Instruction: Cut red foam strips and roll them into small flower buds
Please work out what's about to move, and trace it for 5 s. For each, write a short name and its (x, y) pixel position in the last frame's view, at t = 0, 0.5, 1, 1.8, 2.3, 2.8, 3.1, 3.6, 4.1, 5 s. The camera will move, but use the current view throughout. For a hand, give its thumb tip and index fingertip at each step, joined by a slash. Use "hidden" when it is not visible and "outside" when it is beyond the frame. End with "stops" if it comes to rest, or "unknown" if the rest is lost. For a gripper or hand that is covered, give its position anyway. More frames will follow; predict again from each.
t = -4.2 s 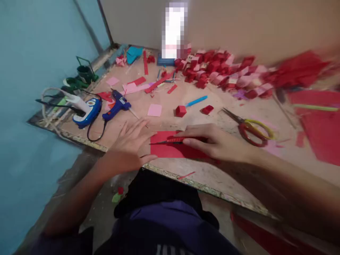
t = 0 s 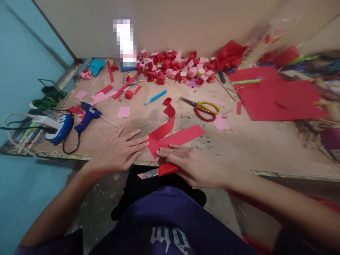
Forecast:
red utility knife: (165, 170) (169, 168) (192, 137) (182, 136) (176, 135) (194, 134) (225, 121) (245, 127) (265, 124) (265, 124)
red foam rectangle: (168, 139) (172, 135) (157, 131) (154, 132) (153, 132) (153, 132) (153, 130) (159, 139) (151, 148) (128, 144)
red foam strip: hidden hidden hidden hidden hidden hidden hidden (163, 119) (163, 119) (179, 94)
red foam strip: hidden hidden hidden hidden hidden hidden hidden (152, 122) (145, 122) hidden
left hand: (141, 153)/(149, 144) (147, 155)/(155, 145) (152, 144)/(159, 125) (155, 149)/(157, 119) (154, 151)/(156, 118) (154, 150)/(155, 118) (159, 137)/(158, 115) (159, 137)/(160, 117) (143, 155)/(145, 149) (181, 114)/(177, 88)
right hand: (172, 168)/(159, 161) (176, 167)/(160, 156) (188, 140)/(181, 137) unknown

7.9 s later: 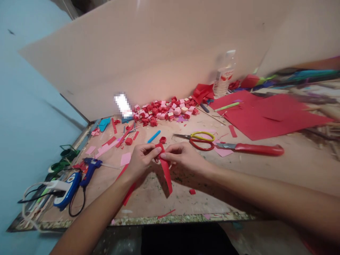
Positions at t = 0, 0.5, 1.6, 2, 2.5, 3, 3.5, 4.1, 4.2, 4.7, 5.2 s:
red foam strip: (165, 168) (163, 165) (158, 160) (143, 143) (176, 150) (167, 167) (168, 170) (161, 164) (160, 163) (158, 158) (154, 157)
left hand: (162, 147)/(159, 158) (159, 144)/(158, 154) (152, 138)/(152, 147) (131, 128)/(133, 138) (168, 170)/(182, 163) (163, 147)/(162, 154) (162, 147)/(162, 155) (159, 141)/(157, 151) (158, 140)/(157, 150) (163, 146)/(158, 147) (151, 137)/(148, 140)
right hand: (159, 156)/(163, 161) (160, 154)/(163, 162) (157, 160)/(160, 173) (155, 166)/(158, 176) (169, 134)/(168, 142) (159, 155)/(160, 163) (157, 157)/(163, 164) (156, 159)/(157, 167) (155, 160)/(158, 167) (156, 161)/(160, 169) (156, 163)/(156, 171)

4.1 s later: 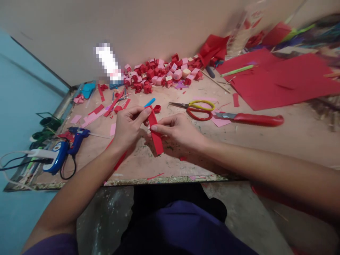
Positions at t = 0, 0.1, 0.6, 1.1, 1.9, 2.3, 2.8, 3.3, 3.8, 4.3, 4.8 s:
red foam strip: (155, 132) (155, 132) (152, 126) (148, 125) (156, 103) (157, 103) (157, 104) (159, 104) (159, 102) (156, 96) (156, 99)
left hand: (154, 106)/(151, 118) (153, 105)/(151, 117) (158, 111)/(153, 114) (144, 101)/(141, 106) (139, 99)/(137, 103) (148, 107)/(140, 93) (145, 105)/(141, 99) (149, 108)/(140, 99) (149, 109)/(147, 106) (141, 102)/(140, 103) (142, 101)/(140, 104)
right hand: (150, 127)/(151, 136) (149, 128)/(151, 136) (150, 129)/(153, 138) (150, 132)/(150, 140) (171, 96)/(171, 101) (166, 101)/(165, 100) (163, 99)/(162, 103) (167, 98)/(168, 101) (167, 95)/(166, 99) (166, 95)/(167, 95) (161, 102)/(160, 101)

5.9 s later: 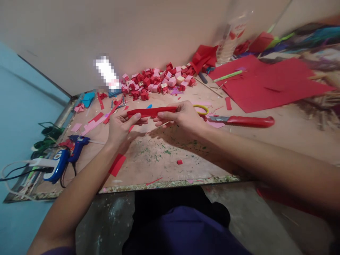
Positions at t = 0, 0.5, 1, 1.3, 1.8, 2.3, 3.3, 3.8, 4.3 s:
red foam strip: (151, 112) (152, 113) (152, 112) (157, 109) (155, 110) (150, 111) (151, 119) (154, 122) (152, 122)
left hand: (143, 111)/(142, 114) (145, 114)/(143, 118) (146, 114)/(142, 117) (150, 113)/(145, 106) (149, 115)/(145, 107) (144, 115)/(141, 114) (144, 111)/(146, 120) (148, 118)/(148, 120) (147, 120)/(146, 120)
right hand: (153, 114)/(156, 116) (156, 109)/(158, 117) (156, 111)/(159, 112) (148, 121)/(149, 122) (161, 103)/(168, 115) (161, 102)/(164, 106) (157, 115)/(153, 113) (152, 114)/(155, 122) (152, 120)/(157, 125)

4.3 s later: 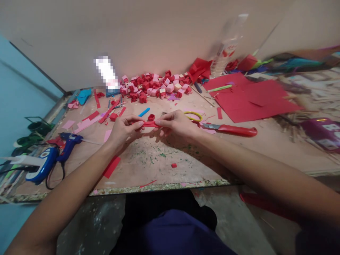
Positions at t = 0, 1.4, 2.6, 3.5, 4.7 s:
left hand: (145, 122)/(144, 122) (148, 122)/(146, 130) (145, 117)/(143, 126) (150, 126)/(150, 134) (149, 122)/(152, 122)
right hand: (150, 122)/(154, 128) (154, 119)/(161, 129) (154, 123)/(159, 132) (158, 126)/(163, 134) (154, 121)/(155, 125)

